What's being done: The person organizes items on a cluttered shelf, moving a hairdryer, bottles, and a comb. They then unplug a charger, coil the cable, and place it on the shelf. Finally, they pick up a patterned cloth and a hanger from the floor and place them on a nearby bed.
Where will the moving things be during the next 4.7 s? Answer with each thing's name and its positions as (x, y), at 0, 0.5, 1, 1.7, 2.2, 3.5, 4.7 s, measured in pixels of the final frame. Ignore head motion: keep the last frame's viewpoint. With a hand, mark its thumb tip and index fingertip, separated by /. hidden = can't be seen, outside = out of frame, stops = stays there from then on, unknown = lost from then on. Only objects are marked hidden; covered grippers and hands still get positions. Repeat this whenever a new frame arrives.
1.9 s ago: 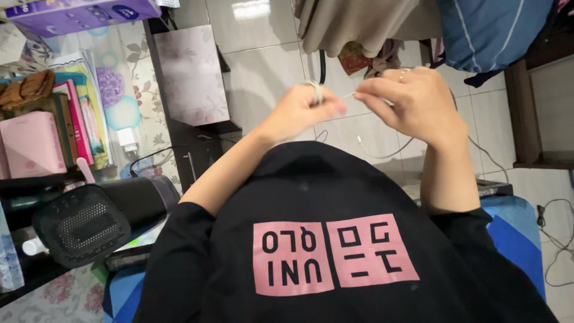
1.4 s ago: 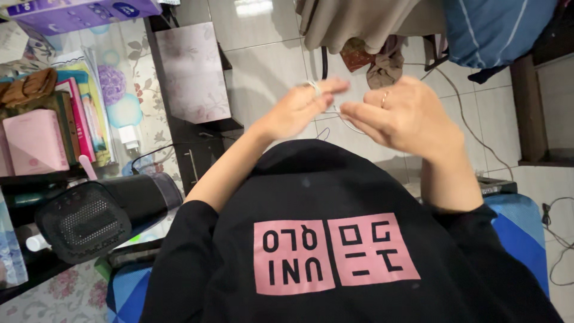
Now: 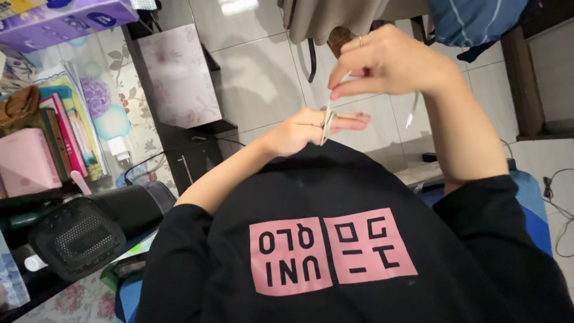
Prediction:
white charging cable: (327, 124) (298, 87) (301, 66) (328, 124) (309, 102) (305, 95) (305, 97)
left hand: (321, 138)/(357, 124) (287, 68)/(328, 48) (315, 78)/(322, 38) (327, 136)/(313, 157) (290, 82)/(275, 113) (296, 104)/(294, 98) (305, 118)/(297, 79)
right hand: (340, 97)/(338, 86) (316, 94)/(313, 88) (350, 109)/(346, 102) (334, 102)/(327, 95) (335, 101)/(332, 90) (316, 102)/(323, 96) (308, 84)/(314, 86)

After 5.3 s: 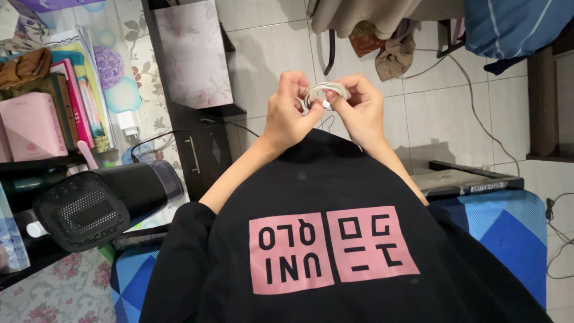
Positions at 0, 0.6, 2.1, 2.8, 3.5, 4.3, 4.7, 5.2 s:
white charging cable: (325, 94) (324, 98) (307, 114) (224, 140) (233, 132) (259, 105) (263, 102) (246, 102)
left hand: (318, 98)/(303, 79) (314, 104)/(316, 96) (303, 101)/(307, 93) (234, 127)/(236, 114) (238, 121)/(238, 117) (262, 109)/(254, 92) (262, 106)/(261, 91) (237, 96)/(239, 86)
right hand: (330, 94)/(335, 88) (335, 101)/(336, 92) (322, 106)/(316, 101) (246, 111)/(238, 112) (283, 96)/(286, 100) (281, 109)/(288, 108) (283, 110)/(283, 94) (290, 125)/(284, 118)

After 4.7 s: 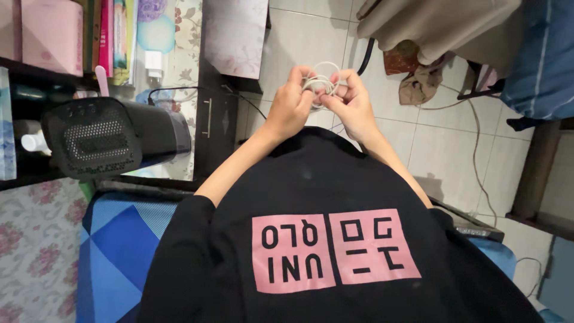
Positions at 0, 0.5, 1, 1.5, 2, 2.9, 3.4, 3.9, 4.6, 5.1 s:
white charging cable: (320, 85) (298, 80) (324, 93) (259, 66) (171, 56) (170, 76) (170, 76) hidden hidden hidden
left hand: (307, 90)/(311, 74) (283, 72)/(288, 62) (316, 83)/(316, 70) (258, 112)/(262, 112) (239, 130)/(243, 127) (263, 95)/(266, 95) (349, 118)/(352, 114) (357, 146)/(357, 144) (355, 127)/(356, 126) (380, 90)/(392, 81)
right hand: (326, 100)/(332, 84) (325, 117)/(321, 108) (335, 89)/(328, 87) (277, 58)/(276, 58) (188, 52)/(192, 48) (348, 104)/(347, 101) (350, 234)/(351, 231) (361, 196)/(360, 194) (328, 167)/(332, 170) (322, 156)/(323, 157)

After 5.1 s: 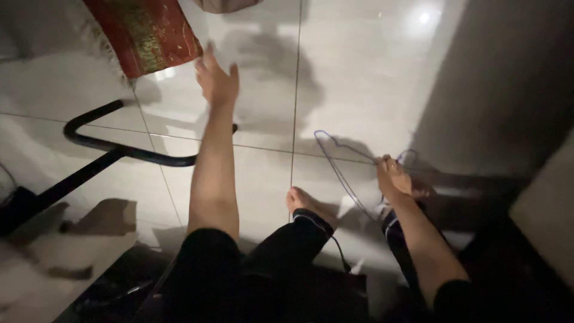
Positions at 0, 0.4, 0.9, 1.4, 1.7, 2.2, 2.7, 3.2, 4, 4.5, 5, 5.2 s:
purple wire hanger: (357, 169) (360, 173) (358, 171) (360, 175) (357, 171) (362, 173) (356, 163) (392, 212) outside hidden hidden hidden
orange patterned fringed cloth: (143, 34) (152, 42) (249, 69) (252, 68) (252, 68) (240, 59) (250, 62) (313, 204) outside outside outside outside
bunch of pink and beige cloths: (226, 4) hidden hidden hidden (234, 74) (278, 83) (266, 129) (331, 314) outside outside outside outside
left hand: (235, 68)/(207, 46) (202, 43)/(188, 22) (229, 19)/(224, 5) outside (185, 73)/(186, 60) (314, 89)/(269, 75) (259, 108)/(239, 80) (295, 246)/(286, 221) outside outside outside outside
right hand: (382, 171)/(384, 160) (383, 174)/(382, 164) (384, 173)/(381, 165) (388, 179)/(382, 170) (383, 174)/(380, 164) (386, 181)/(382, 170) (376, 175)/(375, 172) (337, 248)/(320, 243) outside unknown

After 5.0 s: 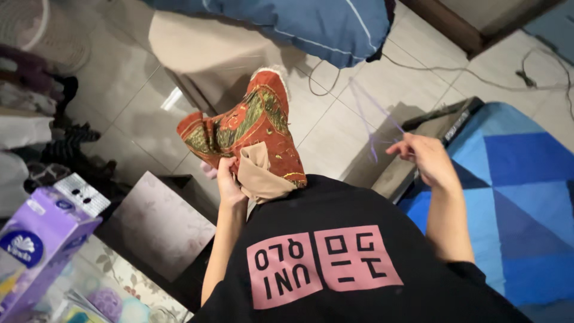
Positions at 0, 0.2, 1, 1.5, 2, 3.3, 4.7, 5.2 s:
purple wire hanger: (375, 121) (387, 102) outside outside outside hidden hidden hidden
orange patterned fringed cloth: (251, 130) (239, 130) (75, 112) outside outside outside outside outside
bunch of pink and beige cloths: (258, 176) (242, 182) (108, 145) (31, 110) outside outside outside outside
left hand: (230, 160)/(234, 157) (214, 163)/(218, 168) (73, 139)/(81, 130) outside outside outside outside outside
right hand: (410, 132)/(408, 152) (456, 127)/(453, 152) (116, 17)/(101, 9) outside outside unknown

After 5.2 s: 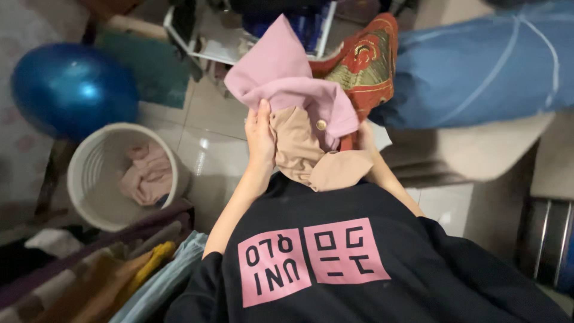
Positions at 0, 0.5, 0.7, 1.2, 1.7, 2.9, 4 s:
orange patterned fringed cloth: (363, 67) (394, 99) (428, 119) outside outside (282, 94) (274, 21)
bunch of pink and beige cloths: (296, 117) (330, 133) (341, 82) outside outside hidden hidden
left hand: (265, 102)/(271, 100) (290, 107)/(307, 111) (287, 48)/(307, 48) outside outside (236, 119)/(228, 121) (250, 17)/(245, 15)
right hand: (350, 112)/(328, 110) (388, 139)/(378, 123) (440, 138)/(436, 112) outside outside (334, 97)/(332, 80) (310, 30)/(327, 16)

